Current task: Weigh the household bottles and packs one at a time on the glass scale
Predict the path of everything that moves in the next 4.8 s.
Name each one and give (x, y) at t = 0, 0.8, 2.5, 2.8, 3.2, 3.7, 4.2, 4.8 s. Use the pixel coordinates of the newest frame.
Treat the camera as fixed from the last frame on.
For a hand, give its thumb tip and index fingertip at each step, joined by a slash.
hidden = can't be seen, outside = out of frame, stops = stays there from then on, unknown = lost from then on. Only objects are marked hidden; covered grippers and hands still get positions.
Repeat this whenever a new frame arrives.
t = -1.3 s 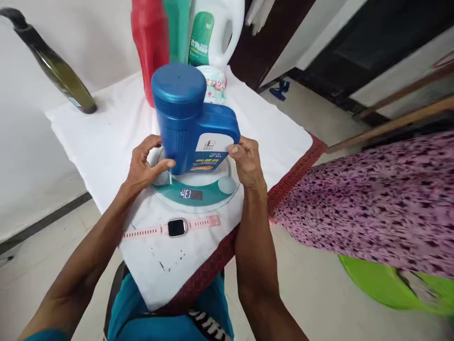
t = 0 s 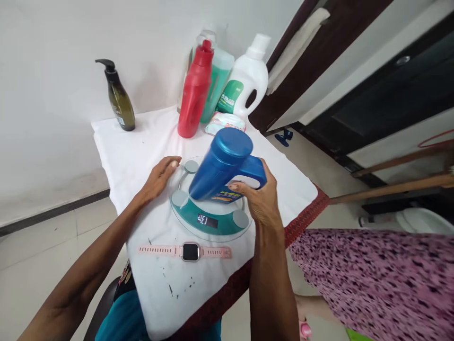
blue plastic bottle: (226, 170) (154, 106) (150, 110) stops
dark olive pump bottle: (121, 102) (121, 102) (111, 109) (180, 132) (226, 162) (222, 166) (221, 161) (221, 161)
left hand: (173, 160)/(182, 159) (176, 172)/(181, 166) (180, 175)/(186, 170) (176, 171)/(180, 169) (177, 170)/(179, 167) (181, 170)/(180, 167) (184, 171)/(181, 166) (185, 173)/(182, 167)
right hand: (220, 179)/(234, 159) (146, 101)/(172, 96) (87, 86)/(102, 86) (151, 107)/(171, 109) (211, 152)/(221, 145) (211, 166)/(222, 154) (288, 173)/(258, 177) (287, 173)/(257, 178)

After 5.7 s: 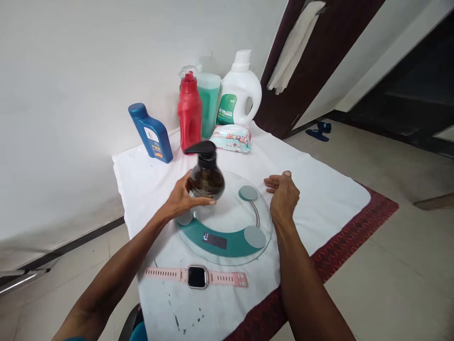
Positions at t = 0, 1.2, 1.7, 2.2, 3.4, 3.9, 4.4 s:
dark olive pump bottle: (206, 177) (133, 139) stops
red detergent jug: (189, 116) (189, 116) (191, 112) (194, 114) (238, 170) (239, 176) (243, 181)
left hand: (217, 201)/(205, 180) (188, 134)/(163, 114) (195, 121)/(181, 115) (191, 116)/(190, 124) (227, 181)/(195, 192) (191, 172)/(191, 184) (174, 189)/(172, 201)
right hand: (290, 168)/(268, 179) (303, 166)/(270, 177) (306, 166)/(271, 177) (306, 166)/(271, 177) (304, 169)/(269, 177) (279, 174)/(269, 195) (270, 191)/(264, 214)

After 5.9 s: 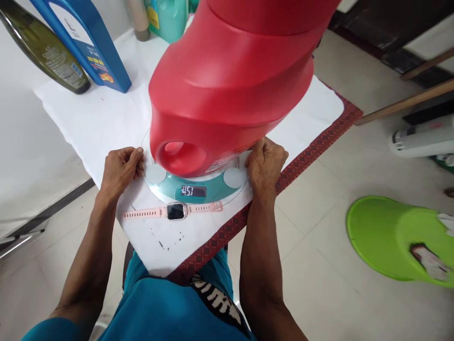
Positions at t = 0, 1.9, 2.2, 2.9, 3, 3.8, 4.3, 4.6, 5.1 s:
red detergent jug: (227, 95) (31, 68) (48, 72) (47, 60) stops
pink and white wet wipes pack: (206, 39) (206, 39) (206, 39) (201, 42) (202, 44) (210, 67) (218, 125) (203, 141) (205, 141)
round glass scale: (195, 175) (192, 165) stops
left hand: (142, 150)/(141, 164) (15, 78)/(29, 116) (31, 74)/(40, 108) (117, 102)/(112, 98) (146, 108)/(149, 111) (154, 108)/(163, 118) stops

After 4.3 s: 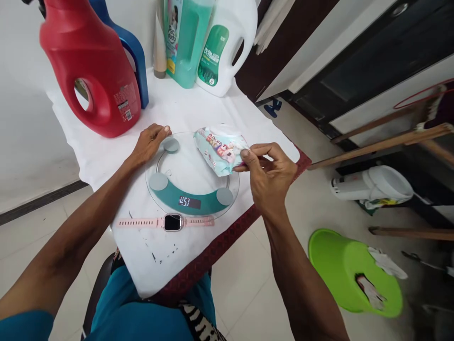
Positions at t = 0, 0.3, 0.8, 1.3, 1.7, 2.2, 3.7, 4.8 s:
pink and white wet wipes pack: (221, 150) (208, 160) (208, 161) (208, 161) (208, 161) (216, 156) (151, 109) (150, 109)
left hand: (169, 126)/(170, 138) (171, 125)/(170, 139) (171, 125)/(171, 137) (172, 126)/(171, 137) (203, 142)/(191, 123) (225, 167)/(211, 134) (163, 126)/(164, 137) (159, 133)/(146, 148)
right hand: (241, 144)/(245, 158) (207, 175)/(212, 186) (267, 132)/(255, 150) (255, 137)/(249, 152) (254, 139)/(248, 150) (252, 140)/(247, 150) (219, 71)/(224, 78) unknown

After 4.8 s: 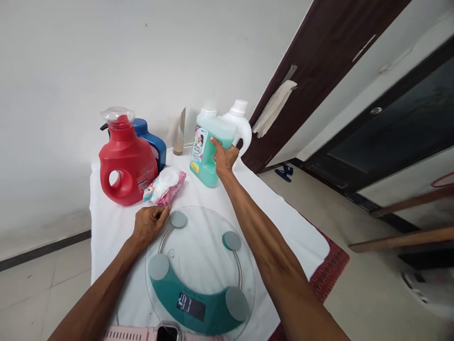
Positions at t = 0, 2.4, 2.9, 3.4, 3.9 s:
translucent green detergent jug: hidden (243, 220) (243, 220) (246, 221) (236, 226)
left hand: (168, 208)/(153, 221) (169, 207)/(157, 219) (193, 218)/(180, 207) (230, 222)/(218, 181) (168, 199)/(165, 213)

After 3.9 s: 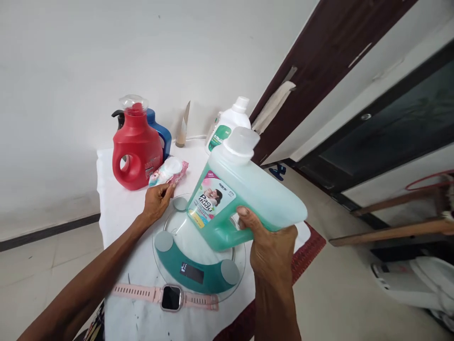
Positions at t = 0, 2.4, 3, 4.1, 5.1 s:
translucent green detergent jug: (238, 199) (186, 133) stops
beige squeeze tube: (183, 126) (189, 108) (239, 147) (233, 185) (233, 185)
left hand: (174, 183)/(170, 196) (167, 186)/(161, 173) (168, 189)/(158, 174) (176, 187)/(159, 170) (174, 186)/(160, 170)
right hand: (233, 201)/(250, 215) (180, 110)/(185, 117) (240, 130)/(242, 144) (294, 194)/(259, 194) (257, 206)/(248, 196)

